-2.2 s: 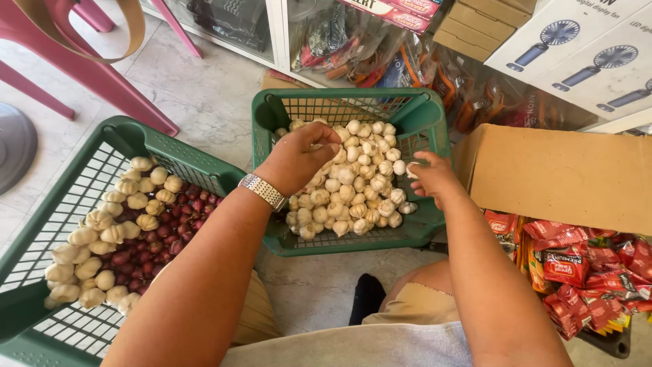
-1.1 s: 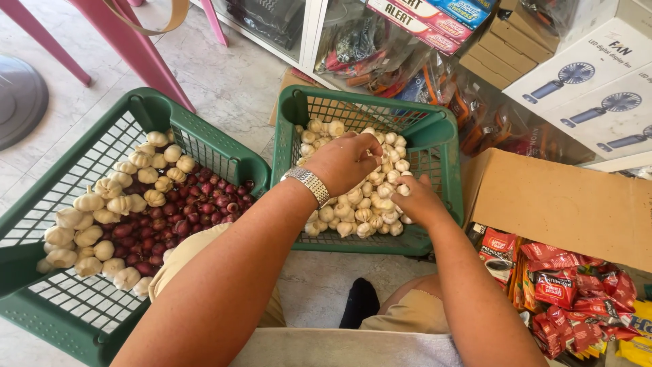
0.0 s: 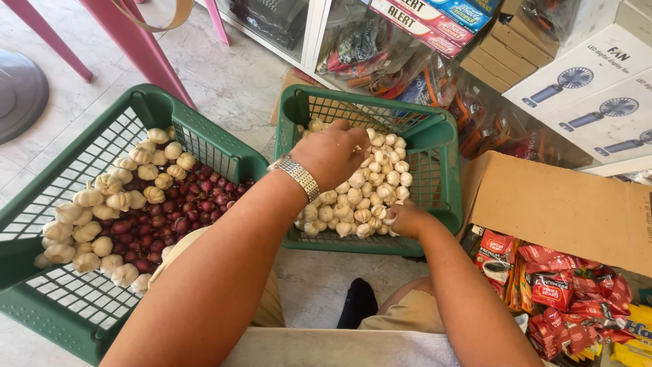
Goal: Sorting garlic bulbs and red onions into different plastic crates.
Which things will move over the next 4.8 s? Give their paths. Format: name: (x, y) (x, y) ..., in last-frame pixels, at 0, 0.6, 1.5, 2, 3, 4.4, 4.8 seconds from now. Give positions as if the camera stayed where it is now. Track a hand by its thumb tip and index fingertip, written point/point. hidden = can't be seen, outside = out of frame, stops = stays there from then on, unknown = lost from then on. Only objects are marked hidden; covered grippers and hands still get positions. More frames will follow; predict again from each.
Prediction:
white garlic bulb: (390, 217) (393, 236) stops
white garlic bulb: hidden (194, 298) (205, 290) (200, 274) (191, 251) (334, 155) (396, 185)
white garlic bulb: (168, 252) (168, 252) (168, 252) (157, 264) hidden (335, 199) (362, 185)
left hand: (365, 156)/(362, 148) (227, 209)/(227, 202) (208, 303)/(208, 273) (208, 285)/(203, 262) (196, 256)/(187, 240) (335, 177)/(330, 139) (390, 208)/(391, 167)
right hand: (394, 228)/(391, 219) (393, 222)/(389, 207) (404, 235)/(397, 219) (400, 235)/(395, 219) (396, 237)/(394, 221) (412, 175)/(387, 173) (396, 187)/(383, 169)

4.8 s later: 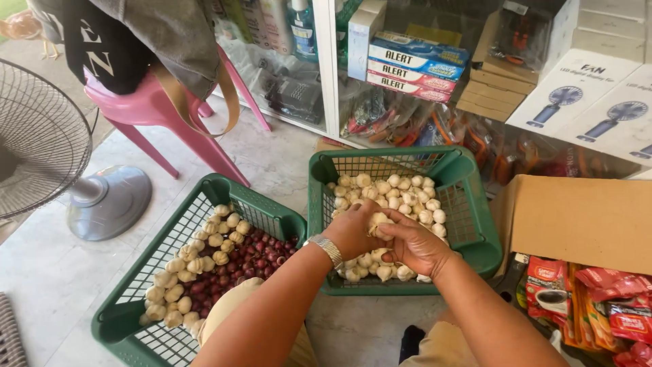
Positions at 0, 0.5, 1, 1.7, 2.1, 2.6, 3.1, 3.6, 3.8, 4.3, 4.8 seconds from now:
white garlic bulb: (331, 227) (358, 212) (348, 208) (367, 225) (365, 238) hidden hidden hidden hidden hidden hidden
white garlic bulb: hidden hidden hidden hidden hidden hidden (402, 224) (438, 215) (423, 211) hidden hidden
left hand: (385, 245)/(380, 209) (368, 230)/(365, 203) (358, 221)/(354, 195) (370, 239)/(374, 214) (367, 223)/(365, 209) (375, 223)/(373, 211) (368, 218)/(365, 207) (357, 214)/(355, 206) (354, 212)/(352, 203) (323, 197)/(319, 192) (184, 280)/(184, 277)
right hand: (386, 226)/(375, 212) (382, 214)/(374, 206) (378, 210)/(364, 211) (381, 206)/(359, 214) (368, 226)/(358, 222) (368, 214)/(343, 221) (396, 213)/(390, 205) (436, 204)/(435, 199) (425, 199)/(421, 195) (422, 203)/(417, 198) (428, 213)/(419, 210)

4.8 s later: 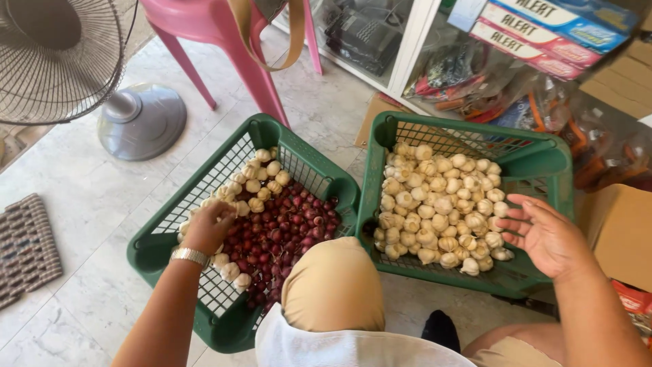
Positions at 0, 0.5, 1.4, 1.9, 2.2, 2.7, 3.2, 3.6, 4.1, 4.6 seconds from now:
white garlic bulb: (241, 282) (251, 274) hidden hidden (275, 237) (473, 200) (452, 205) hidden hidden hidden
white garlic bulb: (230, 271) hidden hidden hidden hidden hidden (438, 188) (455, 199) hidden hidden
left hand: (236, 215)/(235, 212) (250, 283)/(253, 259) (251, 277)/(255, 265) (255, 281)/(256, 272) (276, 246)/(265, 231) (457, 215)/(449, 182) (439, 200)/(429, 182) (452, 207)/(447, 189) (440, 179)/(432, 165) (273, 180)/(271, 175)
right hand: (527, 206)/(513, 200) (519, 207)/(505, 202) (508, 215)/(499, 207) (504, 218)/(496, 211) (503, 209)/(489, 202) (483, 181)/(447, 180) (455, 201)/(453, 189) (463, 184)/(430, 192) (428, 223)/(421, 222) (485, 220)/(470, 216)

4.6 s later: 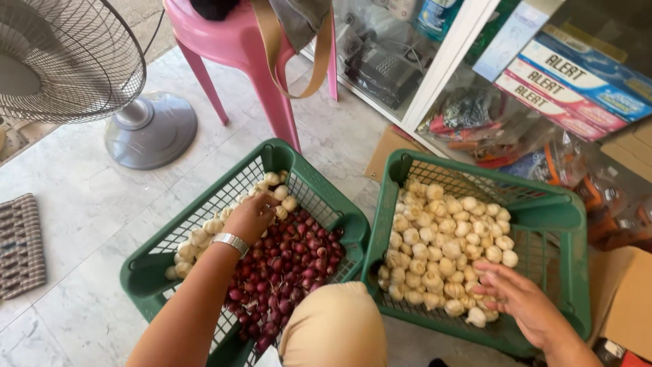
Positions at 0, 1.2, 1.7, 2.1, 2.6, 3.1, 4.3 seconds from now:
left hand: (276, 212)/(274, 206) (287, 228)/(288, 212) (281, 181)/(285, 174) (281, 183)/(283, 178) (280, 226)/(288, 213) (316, 241)/(315, 218) (299, 256)/(302, 237)
right hand: (493, 275)/(476, 268) (469, 268)/(460, 266) (471, 278)/(462, 271) (463, 278)/(458, 276) (463, 273)/(457, 267) (460, 284)/(455, 274) (458, 287)/(456, 277)

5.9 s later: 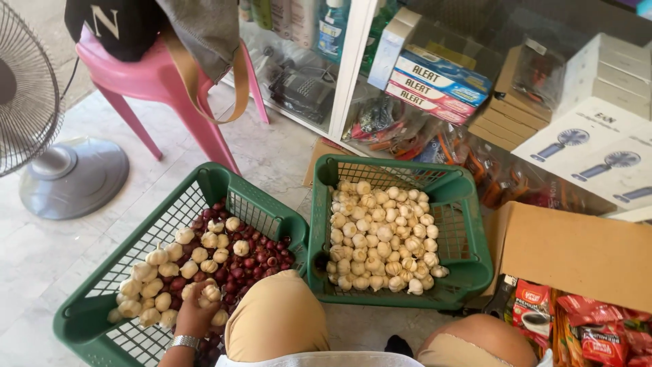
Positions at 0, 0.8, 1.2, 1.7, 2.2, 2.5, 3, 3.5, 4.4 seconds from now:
cream garlic bulb: (211, 294) (408, 254) (393, 263) (406, 250) (420, 238) hidden hidden hidden hidden
white garlic bulb: (191, 293) (388, 241) (395, 235) (397, 222) (374, 191) (372, 192) (395, 233) (405, 212) hidden
cream garlic bulb: hidden (385, 271) (386, 261) (387, 248) (367, 218) (367, 220) (375, 248) (370, 231) (400, 228)
left hand: (221, 301)/(212, 282) (398, 256)/(406, 224) (400, 245)/(417, 216) (408, 229)/(407, 216) (377, 184)/(380, 180) (376, 185)/(379, 181) (398, 212)/(395, 208) (383, 197)/(389, 203) (399, 212)/(405, 209)

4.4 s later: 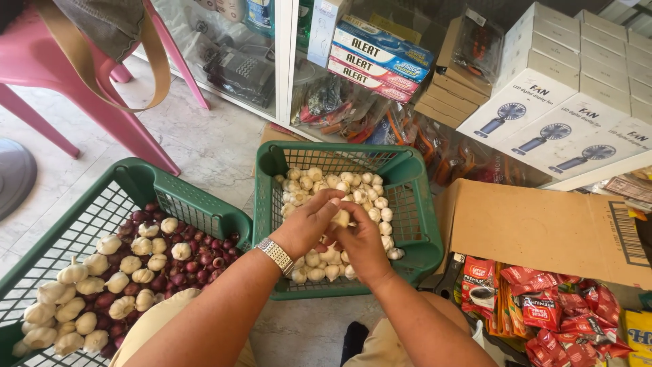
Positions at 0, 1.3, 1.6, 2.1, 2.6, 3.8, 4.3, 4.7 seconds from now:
cream garlic bulb: hidden hidden hidden (159, 310) (273, 230) (395, 222) hidden hidden
cream garlic bulb: hidden hidden hidden (156, 345) (258, 261) (291, 214) (292, 212) (326, 219)
left hand: (334, 202)/(342, 197) (161, 319)/(160, 303) (157, 321)/(165, 294) (162, 320)/(156, 297) (271, 257)/(277, 224) (296, 196)/(307, 191) (297, 192)/(308, 188) (330, 208)/(337, 200)
right hand: (333, 226)/(334, 207) (430, 215)/(424, 216) (424, 218)/(417, 217) (408, 219)/(404, 218) (361, 228)/(343, 230) (407, 209)/(394, 204) (389, 207)/(383, 195) (376, 216)/(350, 220)

